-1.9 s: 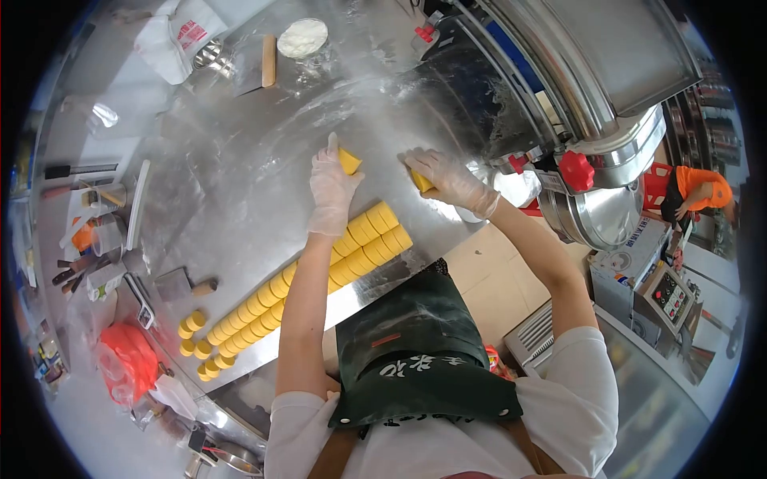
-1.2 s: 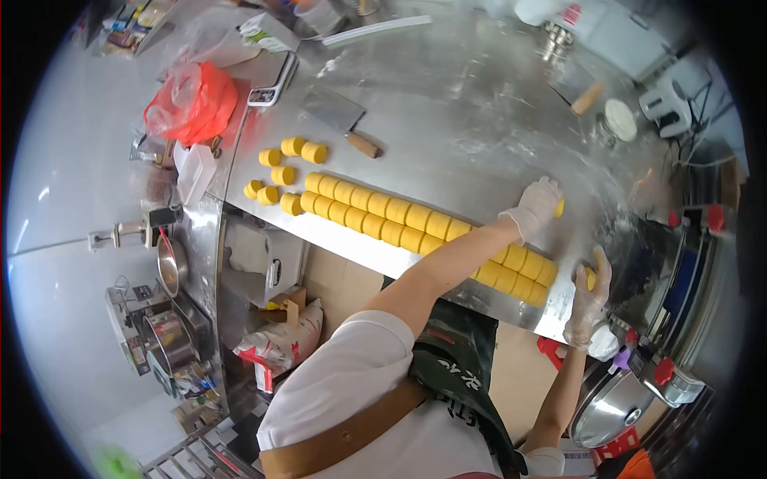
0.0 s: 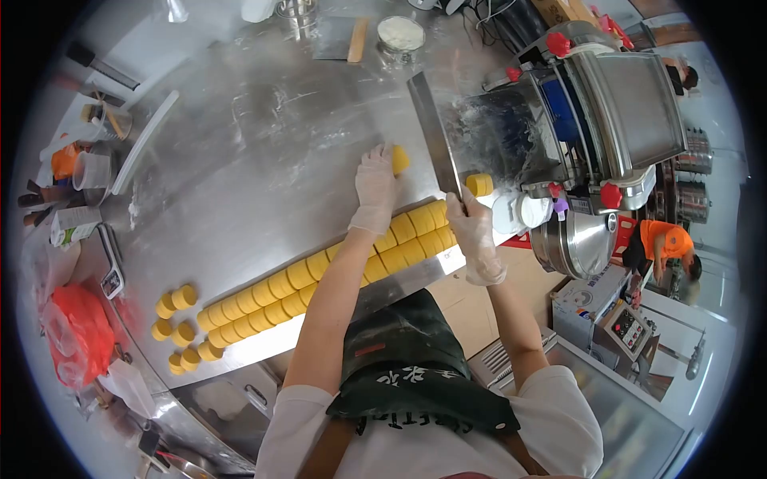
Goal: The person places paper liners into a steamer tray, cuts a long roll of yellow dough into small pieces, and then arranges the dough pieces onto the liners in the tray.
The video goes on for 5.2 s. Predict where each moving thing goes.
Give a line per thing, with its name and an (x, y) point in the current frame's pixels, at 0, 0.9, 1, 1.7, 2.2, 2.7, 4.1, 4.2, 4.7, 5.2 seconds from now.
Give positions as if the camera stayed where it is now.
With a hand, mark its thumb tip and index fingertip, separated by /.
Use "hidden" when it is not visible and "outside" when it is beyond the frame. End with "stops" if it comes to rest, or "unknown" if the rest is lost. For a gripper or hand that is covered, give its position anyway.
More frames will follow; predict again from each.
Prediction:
cleaver with wooden handle: (436, 141) (383, 150) (371, 138) (417, 162) (398, 129) stops
yellow dough piece: (398, 159) (360, 133) (361, 131) (361, 132) (355, 136) (365, 205) (413, 443) (413, 441) (407, 451) (403, 454)
yellow dough piece: (479, 184) (479, 184) (479, 184) (479, 184) (480, 185) (480, 186) (419, 445) stops
left hand: (401, 173)/(390, 140) (365, 148)/(349, 123) (363, 147)/(348, 122) (370, 149)/(345, 119) (361, 146)/(343, 123) (376, 214)/(353, 193) (407, 446)/(418, 439) (407, 445)/(418, 437) (403, 450)/(415, 451) (400, 453)/(412, 456)
right hand: (447, 196)/(448, 183) (412, 185)/(410, 174) (401, 174)/(400, 166) (449, 201)/(446, 184) (451, 166)/(452, 132) (477, 197)/(478, 166) (416, 445)/(427, 445) (416, 442)/(427, 442) (400, 460)/(408, 461) (392, 459)/(400, 463)

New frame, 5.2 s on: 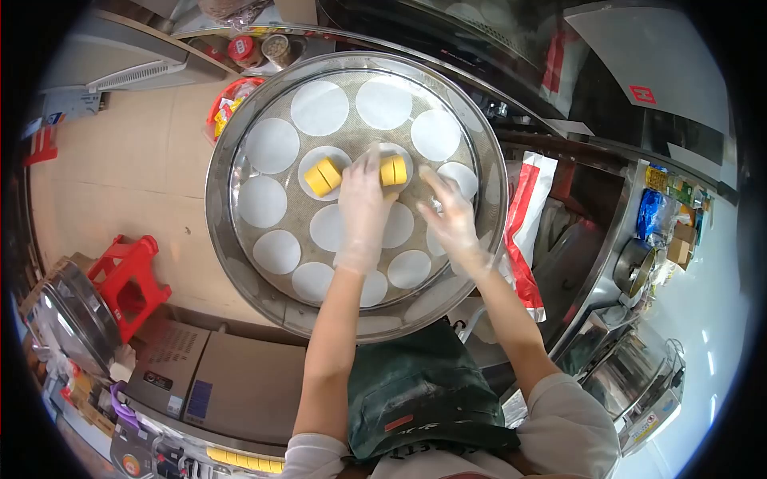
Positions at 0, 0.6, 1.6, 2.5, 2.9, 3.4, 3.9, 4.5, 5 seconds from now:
yellow dough piece: (392, 171) (380, 190) stops
yellow dough piece: (360, 475) (360, 475) (360, 475) (363, 476) outside (378, 309) (385, 233) stops
yellow dough piece: (376, 474) (376, 474) (376, 474) (375, 472) outside (325, 417) (335, 321) (334, 235) (335, 235)
left hand: (393, 186)/(380, 146) (323, 393)/(300, 394) outside (375, 473)/(373, 472) outside (338, 416)/(307, 420) (343, 325)/(322, 314) (331, 243)/(326, 216) (348, 428)/(337, 431)
right hand: (423, 203)/(427, 169) (337, 286)/(315, 255) outside (363, 476)/(363, 477) outside (373, 317)/(370, 297) (377, 243)/(381, 212) (445, 301)/(454, 275) (343, 413)/(321, 412)

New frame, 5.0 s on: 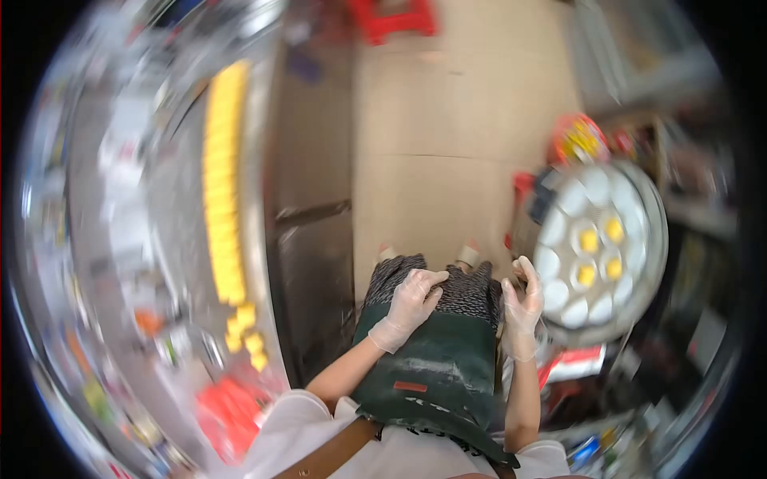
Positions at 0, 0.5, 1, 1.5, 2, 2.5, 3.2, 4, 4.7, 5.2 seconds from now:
yellow dough piece: (229, 344) (229, 344) (238, 341) (217, 352) (193, 352) (420, 259) (582, 202) stops
yellow dough piece: (237, 330) (237, 330) (238, 335) (298, 323) (409, 292) (552, 237) (616, 203) (606, 189) stops
left hand: (440, 288)/(445, 276) (241, 358)/(226, 359) (246, 343)/(229, 335) (216, 352)/(219, 345) (191, 356)/(193, 343) (437, 280)/(432, 237) (584, 205)/(580, 188) (579, 259)/(584, 226) (277, 349)/(268, 345) (268, 357)/(250, 361)
right hand: (506, 281)/(522, 259) (235, 334)/(215, 327) (239, 333)/(236, 331) (237, 334)/(236, 332) (223, 337)/(223, 335) (543, 247)/(561, 215) (612, 212)/(618, 187) (608, 257)/(624, 233) (251, 315)/(227, 303) (257, 348)/(250, 351)

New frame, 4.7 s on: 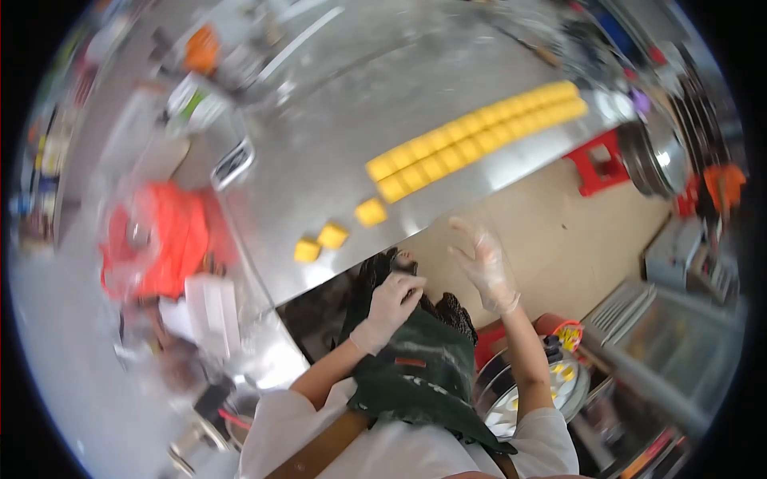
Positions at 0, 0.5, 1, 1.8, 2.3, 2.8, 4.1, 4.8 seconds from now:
yellow dough piece: (307, 250) (312, 249) (311, 259) (510, 352) (526, 372) (523, 388) hidden hidden
yellow dough piece: (333, 236) (330, 244) (443, 318) (540, 375) (541, 365) stops
left hand: (420, 291)/(421, 283) (323, 253)/(296, 234) (322, 258)/(303, 247) (508, 362)/(522, 345) (522, 379)/(537, 365) (523, 393)/(527, 378) (393, 235)/(378, 209) (375, 199)/(361, 177)
right hand: (452, 252)/(453, 221) (334, 240)/(319, 232) (337, 255)/(335, 248) (543, 372)/(548, 380) (544, 365)/(548, 373) (521, 396)/(523, 391) (466, 249)/(469, 223) (433, 173)/(431, 155)

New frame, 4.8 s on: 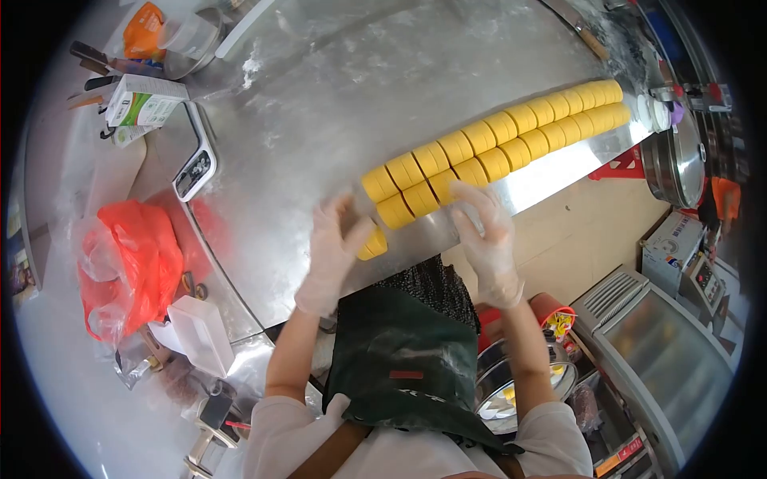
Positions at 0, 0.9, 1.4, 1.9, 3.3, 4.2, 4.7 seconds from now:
yellow dough piece: (379, 184) (340, 171) (340, 169) (373, 231) (487, 387) stops
yellow dough piece: (394, 212) (394, 212) (425, 259) (454, 306) (486, 401) stops
left hand: (373, 227)/(354, 195) (357, 184)/(339, 154) (347, 181)/(330, 143) (389, 237)/(382, 203) (487, 386)/(493, 387) (472, 351)/(481, 348) (381, 235)/(364, 194)
right hand: (454, 209)/(455, 187) (428, 245)/(424, 221) (394, 218)/(390, 208) (454, 312)/(476, 284) (489, 421)/(504, 422) (507, 359)/(535, 348) (425, 267)/(422, 233)

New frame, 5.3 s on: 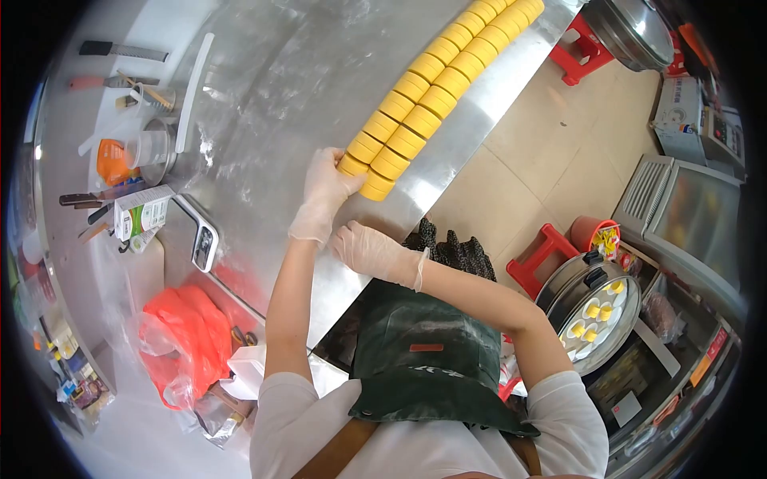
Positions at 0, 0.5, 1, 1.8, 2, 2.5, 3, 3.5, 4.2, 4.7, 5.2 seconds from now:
yellow dough piece: (346, 241) (342, 245) (341, 234) (601, 339) (617, 329) (617, 318) (615, 316) (615, 316) hidden hidden hidden
yellow dough piece: (352, 166) (315, 175) (292, 177) (618, 308) (627, 308) (619, 298) (620, 298) (620, 298) hidden hidden hidden
yellow dough piece: (375, 186) (375, 186) (375, 186) hidden hidden hidden hidden hidden (377, 182) (387, 210) (376, 225)
left hand: (362, 175)/(344, 157) (328, 179)/(299, 162) (302, 185)/(300, 172) (612, 312)/(625, 303) (622, 309)/(634, 307) (615, 297)/(624, 299) (622, 303)/(635, 304) (598, 298)/(606, 296) (388, 189)/(362, 166) (400, 220)/(374, 196) (377, 148)/(358, 129)
right hand: (349, 252)/(346, 246) (348, 241)/(337, 222) (350, 253)/(349, 239) (599, 338)/(609, 340) (615, 327)/(622, 331) (614, 318)/(623, 317) (615, 323)/(624, 328) (607, 315)/(620, 311) (495, 210)/(497, 180) (420, 228)/(395, 192) (385, 217)/(381, 211)

